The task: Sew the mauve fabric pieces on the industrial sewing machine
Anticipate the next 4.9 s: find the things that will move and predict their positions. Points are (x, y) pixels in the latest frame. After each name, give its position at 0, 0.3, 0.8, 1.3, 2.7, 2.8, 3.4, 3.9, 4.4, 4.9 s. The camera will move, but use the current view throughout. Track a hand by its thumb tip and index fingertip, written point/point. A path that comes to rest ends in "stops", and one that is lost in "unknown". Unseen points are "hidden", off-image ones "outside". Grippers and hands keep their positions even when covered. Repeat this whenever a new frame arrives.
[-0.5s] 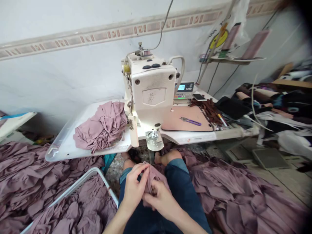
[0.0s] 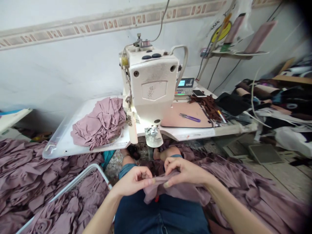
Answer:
mauve fabric piece: (173, 189) (159, 184) (151, 179) (150, 168) (145, 155) (144, 157) (163, 207) (159, 176) (152, 168) (159, 155)
left hand: (155, 181)/(151, 184) (159, 173)/(157, 174) (150, 165)/(154, 163) (147, 147)/(149, 153) (134, 141)/(133, 144) (135, 142)/(134, 148) (164, 202)/(160, 195) (152, 164)/(155, 159) (147, 146)/(149, 151) (147, 133)/(142, 136)
right hand: (164, 188)/(164, 180) (159, 177)/(161, 179) (159, 164)/(162, 173) (160, 146)/(163, 153) (151, 155)/(143, 155) (150, 155)/(145, 158) (161, 198)/(167, 199) (165, 161)/(169, 169) (165, 143)/(166, 148) (167, 132)/(167, 137)

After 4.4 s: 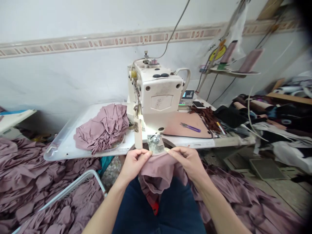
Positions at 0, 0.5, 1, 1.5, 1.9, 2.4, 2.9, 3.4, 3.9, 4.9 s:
mauve fabric piece: (161, 170) (165, 159) (166, 166) (166, 168) (230, 191) stops
mauve fabric piece: hidden hidden hidden (99, 127) (134, 167) (153, 198) (157, 188) (156, 173) (159, 164) (145, 156)
left hand: (151, 153)/(152, 158) (150, 140)/(146, 142) (118, 134)/(119, 134) (105, 127)/(104, 128) (142, 172)/(141, 174) (153, 189)/(145, 191) (154, 175)/(151, 170) (148, 160)/(152, 167) (151, 144)/(146, 148) (134, 146)/(131, 150)
right hand: (168, 151)/(168, 156) (170, 140)/(169, 145) (187, 166)/(184, 175) (185, 172)/(186, 179) (201, 167)/(202, 171) (159, 191)/(164, 194) (162, 172)/(167, 179) (165, 161)/(166, 169) (166, 144)/(166, 151) (159, 162)/(151, 164)

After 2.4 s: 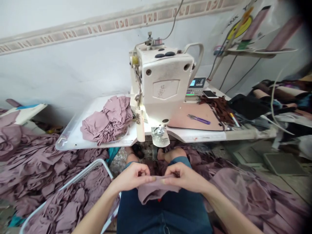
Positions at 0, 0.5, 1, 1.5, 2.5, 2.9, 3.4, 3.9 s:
mauve fabric piece: (156, 189) (160, 179) (158, 166) (163, 157) (148, 148) (162, 170) (169, 196) (164, 170)
left hand: (155, 180)/(148, 182) (157, 166)/(154, 162) (151, 153)/(155, 159) (153, 136)/(149, 140) (137, 138)/(134, 142) (152, 161)/(148, 166) (169, 185)/(161, 187) (154, 155)/(158, 158)
right hand: (161, 182)/(167, 185) (166, 165)/(170, 171) (168, 153)/(169, 161) (169, 137)/(170, 143) (162, 154)/(154, 156) (168, 162)/(173, 172) (172, 186)/(176, 189) (172, 155)/(174, 163)

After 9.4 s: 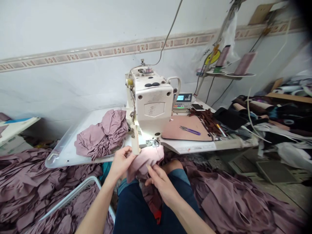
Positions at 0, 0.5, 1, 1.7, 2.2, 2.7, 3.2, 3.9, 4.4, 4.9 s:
mauve fabric piece: (145, 162) (166, 196) (166, 201) (159, 175) (162, 162) (166, 173) (162, 167) (225, 196) stops
mauve fabric piece: hidden hidden hidden hidden hidden hidden (103, 132) (153, 188) (162, 197) (158, 182)
left hand: (138, 151)/(135, 155) (151, 180)/(151, 177) (160, 188)/(157, 191) (149, 158)/(150, 165) (150, 144)/(144, 147) (113, 134)/(113, 137) (105, 127)/(104, 128) (153, 181)/(156, 179) (157, 191)/(153, 197) (149, 172)/(154, 175)
right hand: (147, 166)/(142, 169) (159, 203)/(176, 212) (170, 186)/(172, 195) (164, 157)/(164, 163) (165, 145)/(165, 150) (185, 168)/(181, 178) (179, 170)/(180, 179) (149, 197)/(149, 189) (160, 190)/(163, 194) (164, 172)/(167, 178)

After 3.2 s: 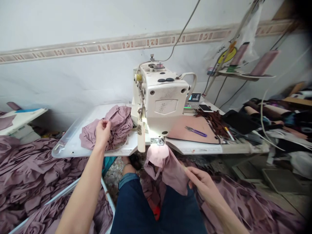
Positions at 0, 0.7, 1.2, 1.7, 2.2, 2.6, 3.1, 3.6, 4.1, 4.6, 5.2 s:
mauve fabric piece: (167, 166) (234, 202) (234, 202) (234, 202) (234, 202) (234, 202) (234, 202) (234, 202) (234, 202) (234, 202) hidden
mauve fabric piece: (108, 127) (156, 186) (165, 195) (161, 181) (159, 172) (163, 159) (155, 162) (150, 170) (175, 216) (166, 189) (165, 170)
left hand: (110, 122)/(110, 123) (156, 179)/(159, 177) (160, 190)/(155, 194) (153, 170)/(157, 173) (153, 151)/(150, 157) (157, 141)/(149, 144) (144, 149)/(140, 152) (144, 156)/(144, 162) (175, 224)/(171, 207) (155, 177)/(157, 167) (155, 154)/(151, 160)
right hand: (183, 171)/(183, 180) (152, 194)/(152, 186) (163, 188)/(165, 192) (169, 171)/(171, 178) (169, 152)/(170, 157) (172, 143)/(171, 147) (176, 156)/(176, 162) (157, 168)/(157, 174) (172, 220)/(181, 222) (172, 176)/(173, 184) (175, 153)/(175, 161)

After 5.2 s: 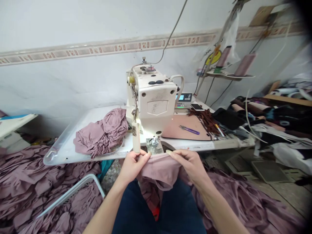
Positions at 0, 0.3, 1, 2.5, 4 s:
mauve fabric piece: (161, 169) (164, 163) (168, 173) (222, 196) hidden
mauve fabric piece: hidden hidden (109, 129) (165, 213) (159, 174)
left hand: (150, 154)/(147, 161) (150, 145)/(144, 147) (113, 129)/(115, 130) (158, 187)/(155, 201) (151, 155)/(150, 161)
right hand: (170, 152)/(170, 159) (171, 145)/(170, 151) (190, 166)/(184, 174) (159, 213)/(162, 206) (166, 154)/(165, 161)

